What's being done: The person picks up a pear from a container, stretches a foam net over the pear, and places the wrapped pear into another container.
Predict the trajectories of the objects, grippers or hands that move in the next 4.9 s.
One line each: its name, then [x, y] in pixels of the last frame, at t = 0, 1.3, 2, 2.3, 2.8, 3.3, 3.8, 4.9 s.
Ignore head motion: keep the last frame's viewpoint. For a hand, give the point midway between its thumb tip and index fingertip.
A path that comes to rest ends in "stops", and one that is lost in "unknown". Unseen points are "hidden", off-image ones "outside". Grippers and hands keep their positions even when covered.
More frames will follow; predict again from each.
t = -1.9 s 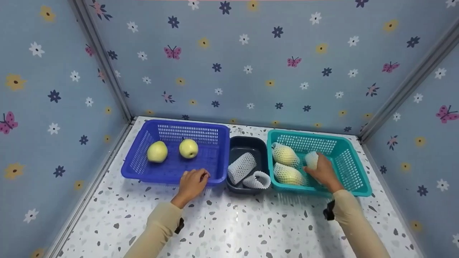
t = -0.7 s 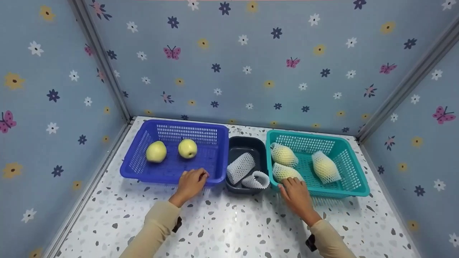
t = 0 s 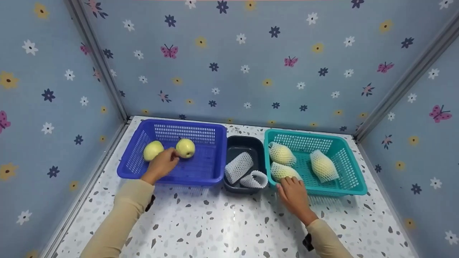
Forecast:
yellow pear: [153, 150] [156, 151] [159, 153] [159, 152] [161, 149] [173, 145] [193, 147] [226, 170]
left hand: [174, 153] [149, 147] [150, 146] [154, 149] [156, 147] [167, 140] [186, 141] [219, 165]

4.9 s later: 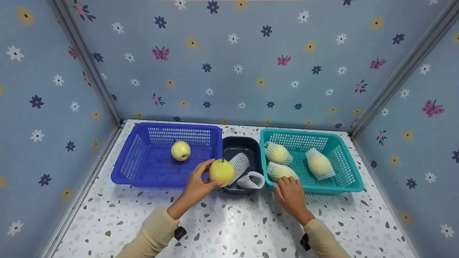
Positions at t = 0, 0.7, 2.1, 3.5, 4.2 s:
yellow pear: [222, 173] [232, 180] [240, 189] [239, 204] [239, 208]
left hand: [214, 168] [225, 175] [233, 185] [233, 202] [233, 205]
right hand: [271, 181] [265, 172] [237, 184] [234, 200] [234, 203]

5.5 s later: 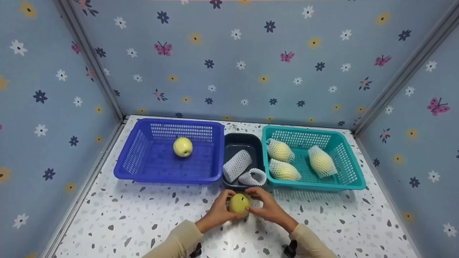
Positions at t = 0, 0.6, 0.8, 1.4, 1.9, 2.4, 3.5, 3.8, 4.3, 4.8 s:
left hand: [233, 202] [232, 202] [232, 202] [233, 202] [233, 202] [232, 202] [232, 202] [233, 202] [233, 202] [233, 190]
right hand: [240, 195] [249, 175] [252, 165] [247, 165] [247, 167] [247, 165] [252, 163] [254, 167] stops

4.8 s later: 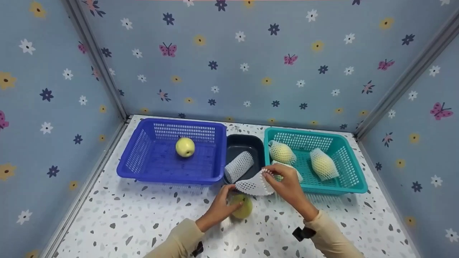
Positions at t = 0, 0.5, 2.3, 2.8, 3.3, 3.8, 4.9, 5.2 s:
white foam net: [256, 185] [256, 183] [253, 189] [253, 192] [236, 190] [240, 189] [243, 197] [244, 199]
left hand: [235, 191] [235, 185] [233, 178] [237, 178] unknown

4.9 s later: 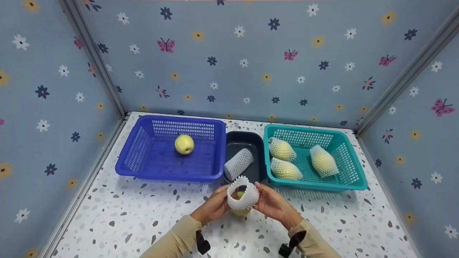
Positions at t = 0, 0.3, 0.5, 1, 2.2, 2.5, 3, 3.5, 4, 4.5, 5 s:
yellow pear: [241, 206] [241, 206] [241, 206] [241, 206] [241, 204] [241, 205] [241, 204] [241, 202] [242, 199] [241, 195] [238, 192]
left hand: [233, 182] [230, 182] [229, 183] [228, 186] [226, 192] [225, 192] [224, 189] [225, 188] [226, 188] [224, 186] [223, 183]
right hand: [248, 180] [249, 180] [249, 182] [247, 187] [244, 191] [244, 192] [244, 192] [246, 190] [247, 189] [244, 184] [243, 186]

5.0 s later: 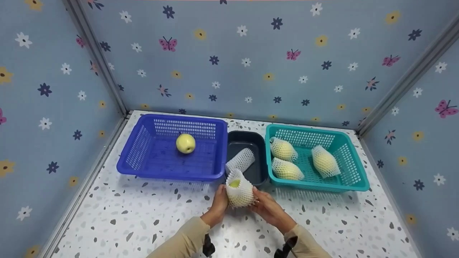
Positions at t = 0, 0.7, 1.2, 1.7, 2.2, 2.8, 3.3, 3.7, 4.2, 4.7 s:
yellow pear: [240, 192] [240, 192] [239, 190] [239, 191] [243, 192] [248, 188] [268, 169] [293, 155] [310, 152] [310, 158]
white foam net: [239, 189] [240, 191] [239, 189] [239, 190] [243, 191] [248, 186] [268, 169] [293, 152] [309, 150] [309, 156]
left hand: [224, 183] [225, 181] [228, 180] [229, 181] [231, 183] [232, 184] [224, 174] [206, 165] [201, 166] [200, 168]
right hand: [244, 185] [247, 188] [246, 188] [243, 184] [237, 188] [241, 183] [262, 165] [287, 152] [303, 149] [305, 154]

